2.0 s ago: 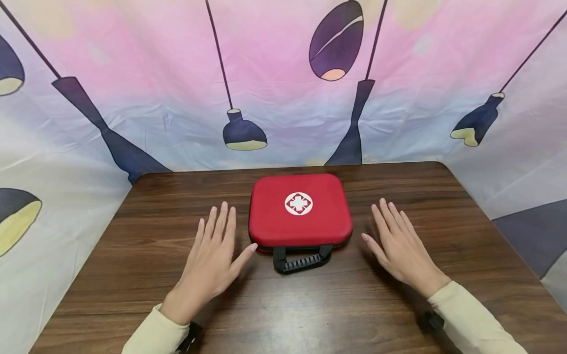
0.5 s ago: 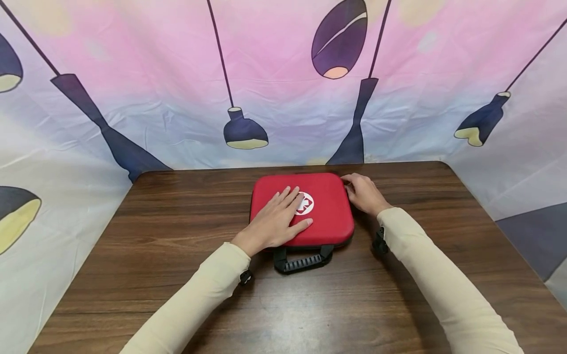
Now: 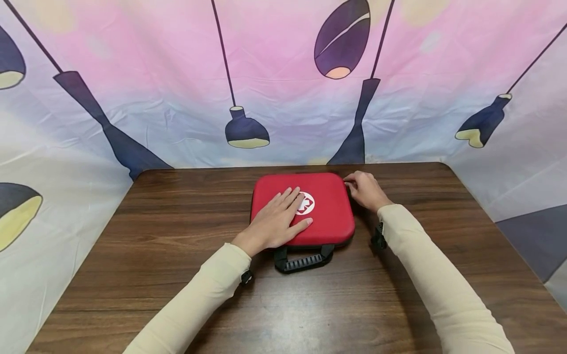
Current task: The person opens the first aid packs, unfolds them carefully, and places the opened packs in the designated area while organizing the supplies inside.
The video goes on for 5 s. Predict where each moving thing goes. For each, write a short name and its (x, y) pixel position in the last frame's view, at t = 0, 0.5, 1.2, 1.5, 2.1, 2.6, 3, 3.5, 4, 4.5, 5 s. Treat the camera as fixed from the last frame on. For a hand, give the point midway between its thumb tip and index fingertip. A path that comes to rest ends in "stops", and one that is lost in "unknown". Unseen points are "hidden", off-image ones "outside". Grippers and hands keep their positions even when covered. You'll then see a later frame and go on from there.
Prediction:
red zippered first aid case: (303, 213) (302, 213) (302, 213) (303, 212) (303, 213) (302, 213) (303, 213) (302, 213) (303, 212) (293, 211) (284, 216)
right hand: (339, 182) (342, 185) (343, 188) (347, 193) (352, 208) (357, 223) (356, 235) (348, 246) (348, 247) (347, 229) (339, 205)

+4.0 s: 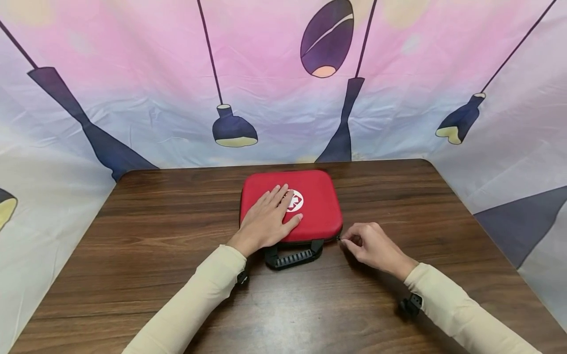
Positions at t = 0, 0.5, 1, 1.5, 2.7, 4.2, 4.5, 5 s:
red zippered first aid case: (291, 209) (282, 209) (273, 214) (277, 220) (283, 217) stops
right hand: (336, 243) (335, 225) (327, 202) (317, 191) (316, 186) (329, 221) (332, 233) (332, 251)

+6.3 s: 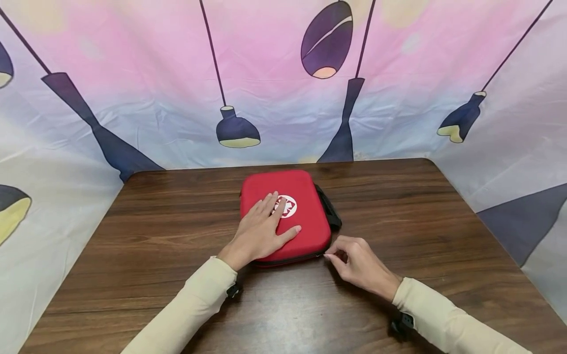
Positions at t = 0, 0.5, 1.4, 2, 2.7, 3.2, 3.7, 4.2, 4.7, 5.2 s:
right hand: (319, 259) (332, 237) (323, 194) (325, 197) (331, 214) (336, 229) (336, 240) (332, 246) (336, 232) (332, 206)

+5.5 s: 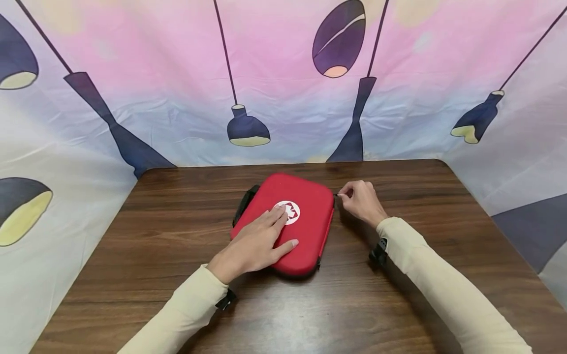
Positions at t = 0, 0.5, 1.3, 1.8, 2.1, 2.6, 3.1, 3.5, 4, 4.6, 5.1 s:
red zippered first aid case: (284, 222) (292, 224) (297, 220) (297, 218) (298, 218) (297, 218) (297, 218) (297, 217) (299, 213) (305, 212) (307, 215)
right hand: (334, 195) (326, 186) (330, 190) (332, 192) (330, 192) (323, 198) (320, 207) (322, 206) (326, 207) (323, 206) (313, 185)

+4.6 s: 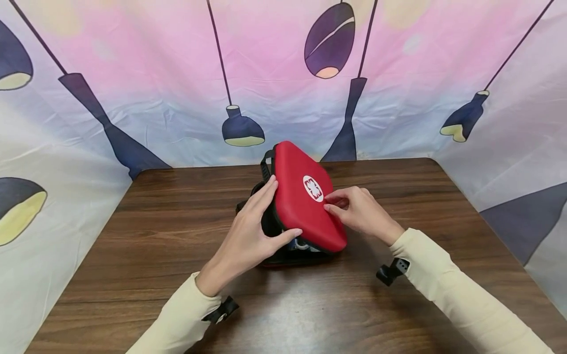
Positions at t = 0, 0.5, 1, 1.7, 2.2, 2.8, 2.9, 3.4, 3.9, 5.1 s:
left hand: (282, 206) (305, 196) (319, 194) (241, 197) (225, 226) (216, 227) stops
right hand: (317, 204) (306, 182) (310, 183) (341, 175) (360, 177) (376, 198) (378, 203) (382, 219) (381, 227) (306, 206)

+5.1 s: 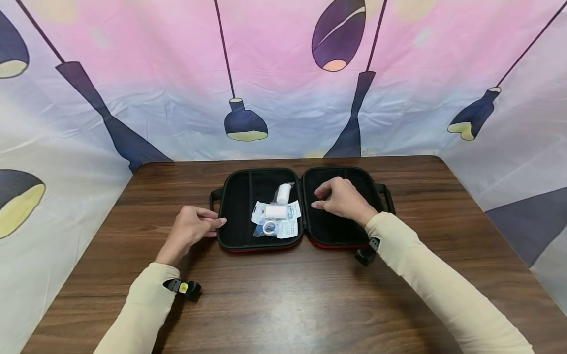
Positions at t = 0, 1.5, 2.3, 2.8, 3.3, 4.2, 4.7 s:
white wrapped gauze roll: (276, 211) (276, 211) (314, 197) (347, 190) (360, 183) (352, 184) (350, 185)
right hand: (306, 201) (272, 211) (312, 199) (346, 192) (357, 186) (345, 185) (345, 185)

